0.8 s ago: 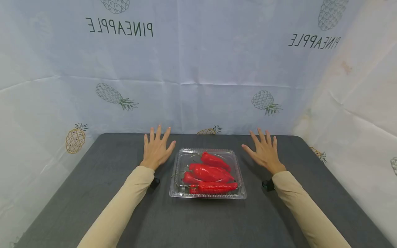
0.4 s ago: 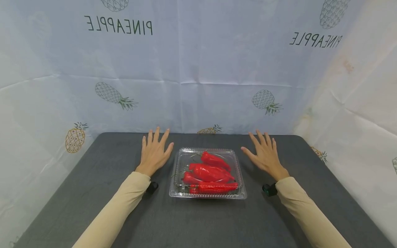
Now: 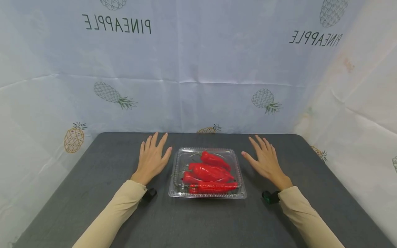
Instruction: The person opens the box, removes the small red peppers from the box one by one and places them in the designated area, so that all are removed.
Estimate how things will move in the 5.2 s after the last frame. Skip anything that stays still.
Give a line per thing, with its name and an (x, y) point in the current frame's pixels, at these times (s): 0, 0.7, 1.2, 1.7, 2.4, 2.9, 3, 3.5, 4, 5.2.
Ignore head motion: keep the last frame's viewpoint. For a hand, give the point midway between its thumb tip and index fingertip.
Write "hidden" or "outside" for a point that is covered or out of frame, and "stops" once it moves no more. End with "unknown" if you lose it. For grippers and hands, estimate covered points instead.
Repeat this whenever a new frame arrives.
left hand: (167, 141) (166, 151) (167, 159) (168, 168) (169, 181) (170, 192) (170, 193) (170, 196) (171, 197) (172, 194)
right hand: (248, 146) (251, 158) (251, 166) (249, 173) (245, 181) (246, 194) (246, 194) (246, 196) (245, 196) (243, 193)

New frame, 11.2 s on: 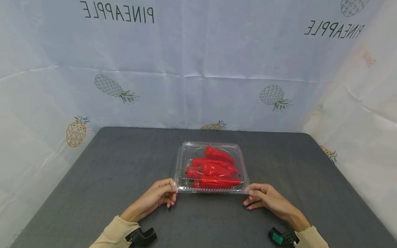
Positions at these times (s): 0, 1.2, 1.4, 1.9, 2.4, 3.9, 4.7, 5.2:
left hand: (175, 193) (177, 176) (177, 176) (178, 175) (177, 174) (182, 178) unknown
right hand: (247, 196) (245, 197) (245, 196) (246, 197) (251, 175) (250, 154) (244, 142) (243, 143)

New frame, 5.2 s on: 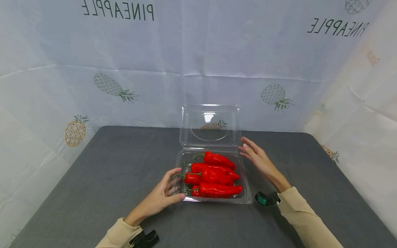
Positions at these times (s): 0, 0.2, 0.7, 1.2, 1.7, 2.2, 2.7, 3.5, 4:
right hand: (244, 143) (243, 144) (238, 151) (229, 164) (221, 176) (217, 190) (212, 194) (213, 194) (217, 184)

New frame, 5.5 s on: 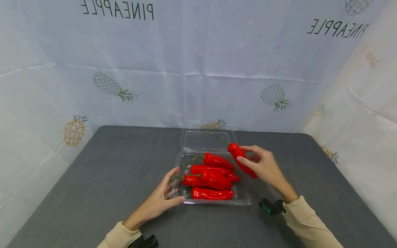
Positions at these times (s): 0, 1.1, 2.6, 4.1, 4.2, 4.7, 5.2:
small red pepper: (242, 160) (253, 154) (253, 145) stops
right hand: (240, 156) (252, 147) (254, 143) (254, 143) (254, 143) (255, 144) (249, 148)

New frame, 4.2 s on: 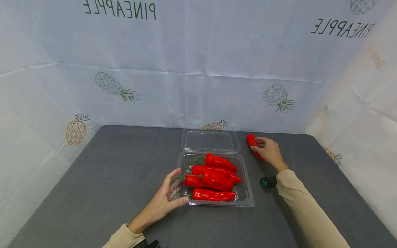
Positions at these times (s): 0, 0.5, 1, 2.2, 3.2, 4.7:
right hand: (256, 143) (257, 145) (251, 148) (235, 164) (217, 178) (214, 186)

